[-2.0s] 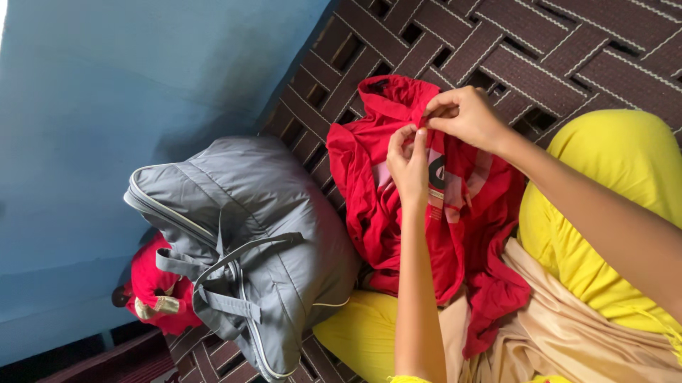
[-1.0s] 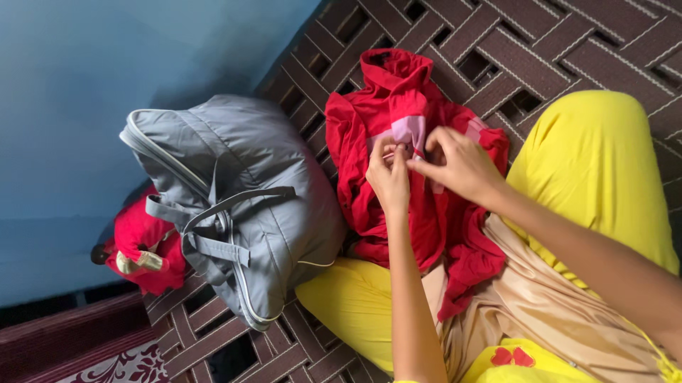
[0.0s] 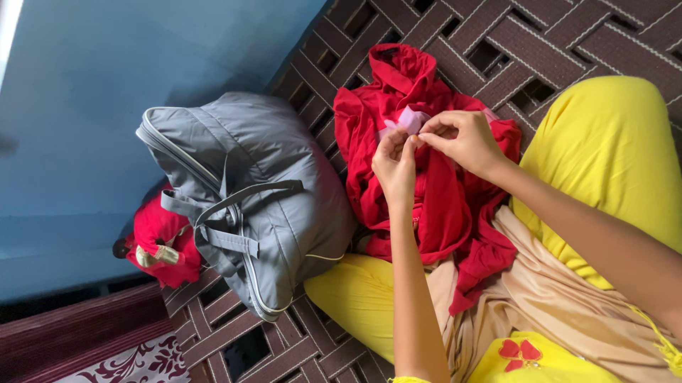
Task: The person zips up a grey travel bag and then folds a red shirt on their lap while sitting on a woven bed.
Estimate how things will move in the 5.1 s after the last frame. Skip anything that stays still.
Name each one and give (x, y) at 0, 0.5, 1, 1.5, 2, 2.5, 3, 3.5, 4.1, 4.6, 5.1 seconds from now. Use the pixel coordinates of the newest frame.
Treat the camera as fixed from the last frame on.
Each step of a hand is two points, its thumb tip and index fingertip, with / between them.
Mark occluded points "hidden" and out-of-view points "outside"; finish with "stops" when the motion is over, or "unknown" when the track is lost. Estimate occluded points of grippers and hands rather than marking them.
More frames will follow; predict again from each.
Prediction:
red shirt with pink stripe: (426, 170) (425, 168) (427, 170) (426, 170) (428, 160) (422, 160) (420, 159) (419, 160) (421, 154) stops
left hand: (411, 136)/(406, 129) (413, 131)/(409, 125) (411, 132)/(407, 127) (405, 153)/(402, 145) (427, 176)/(419, 170) (418, 178)/(414, 178) (422, 174)/(420, 173) (419, 171)/(418, 166) (422, 170)/(421, 165) (422, 165)/(421, 159) (418, 168)/(421, 159)
right hand: (424, 136)/(425, 128) (427, 131)/(427, 129) (426, 143)/(420, 133) (430, 147)/(415, 122) (433, 181)/(434, 172) (439, 180)/(431, 171) (430, 179)/(433, 174) (427, 178)/(430, 170) (437, 164)/(441, 161) (436, 161)/(435, 158) (429, 162)/(432, 154)

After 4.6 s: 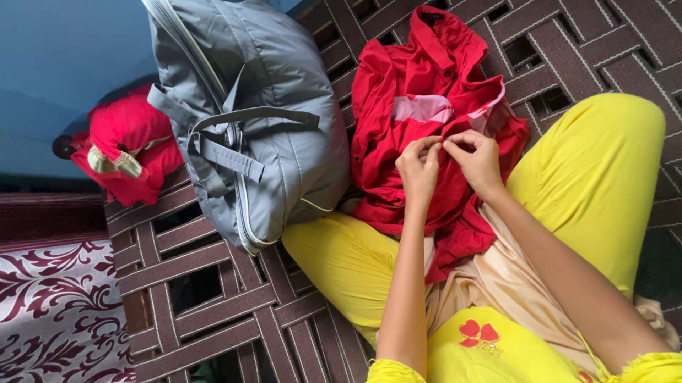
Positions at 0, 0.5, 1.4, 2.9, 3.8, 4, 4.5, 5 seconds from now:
red shirt with pink stripe: (437, 132) (440, 130) (444, 119) (441, 134) stops
left hand: (435, 143)/(436, 138) (429, 146)/(434, 139) (374, 109)/(365, 97) (417, 110)/(417, 106) stops
right hand: (448, 144)/(446, 142) (442, 142)/(446, 136) (523, 57)/(514, 52) (431, 113)/(430, 105) stops

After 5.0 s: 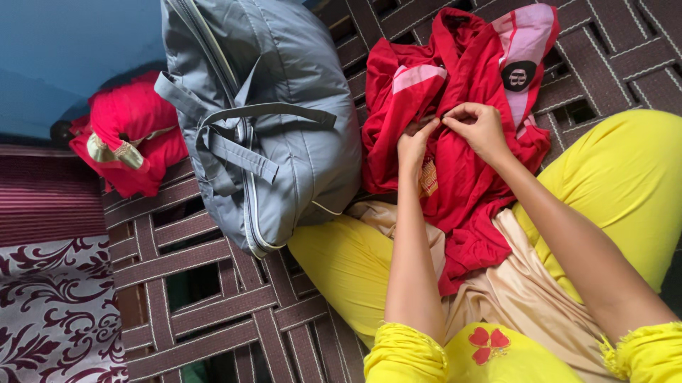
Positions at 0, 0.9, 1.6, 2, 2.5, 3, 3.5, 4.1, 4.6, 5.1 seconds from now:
left hand: (435, 121)/(435, 116) (444, 124)/(445, 120) (436, 121)/(436, 117) (437, 121)/(438, 118) (434, 125)/(438, 120) (438, 127)/(439, 121) (438, 126)/(439, 119) (440, 125)/(438, 115) (443, 121)/(441, 107) (412, 131)/(419, 126)
right hand: (447, 120)/(447, 116) (457, 117)/(458, 114) (448, 119)/(451, 117) (450, 117)/(453, 115) (450, 119)/(449, 114) (449, 120)/(444, 107) (450, 120)/(447, 110) (455, 114)/(454, 110) (458, 112)/(458, 107) (479, 98)/(483, 93)

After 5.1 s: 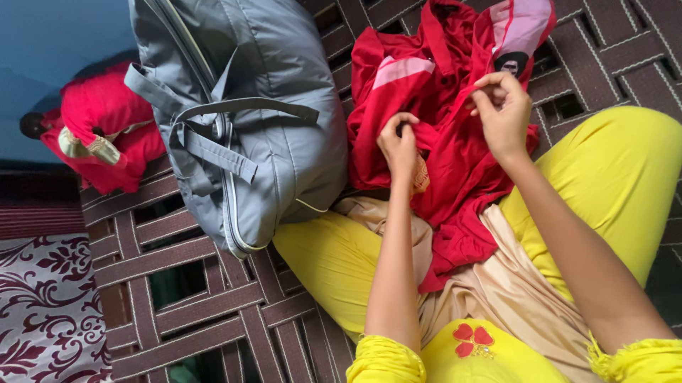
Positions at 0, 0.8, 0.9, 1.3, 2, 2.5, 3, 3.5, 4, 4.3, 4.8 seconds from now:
left hand: (407, 125)/(413, 120) (445, 119)/(441, 114) (442, 117)/(434, 111) (446, 114)/(440, 106) (426, 112)/(426, 112) (436, 112)/(436, 113) (440, 114)/(436, 112) (446, 114)/(444, 110) (452, 115)/(450, 110) (447, 107)/(440, 94) (408, 104)/(406, 95)
right hand: (475, 91)/(478, 86) (498, 75)/(504, 70) (497, 77)/(503, 72) (490, 76)/(496, 72) (447, 116)/(449, 109) (450, 113)/(454, 109) (453, 111)/(455, 107) (454, 111)/(451, 106) (452, 102)/(453, 105) (454, 102)/(452, 104) (471, 91)/(470, 97)

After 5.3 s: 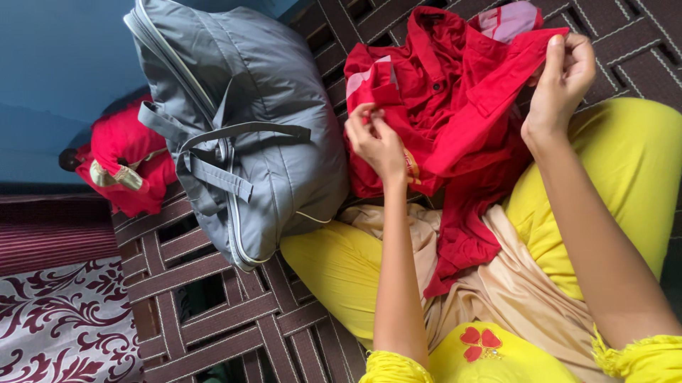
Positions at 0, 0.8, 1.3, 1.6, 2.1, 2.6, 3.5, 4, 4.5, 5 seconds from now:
red shirt with pink stripe: (445, 128) (437, 133) (442, 142) (437, 136) (435, 149) (439, 157) (436, 113) (433, 95) (425, 111) (425, 119)
left hand: (371, 115)/(368, 108) (414, 176)/(400, 186) (430, 84)/(425, 75) (437, 66)/(401, 66) (427, 94)/(420, 92) (409, 96)/(412, 94) (438, 86)/(410, 96) (402, 28)/outside (447, 167)/(434, 158) (405, 189)/(402, 173)
right hand: (559, 40)/(552, 48) (450, 192)/(447, 197) (459, 105)/(473, 94) (490, 96)/(516, 105) (480, 82)/(488, 72) (477, 93)/(468, 97) (476, 68)/(515, 59) (473, 28)/outside (441, 126)/(449, 119) (447, 159)/(465, 144)

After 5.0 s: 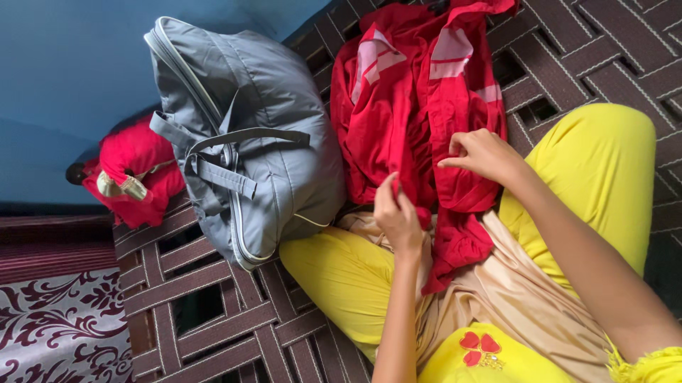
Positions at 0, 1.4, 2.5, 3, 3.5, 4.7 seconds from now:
left hand: (402, 192)/(399, 177) (413, 186)/(351, 170) (429, 189)/(423, 179) (438, 246)/(438, 240) (437, 163)/(446, 158) (509, 172)/(506, 127)
right hand: (442, 167)/(459, 153) (482, 157)/(510, 141) (485, 151)/(503, 99) unknown

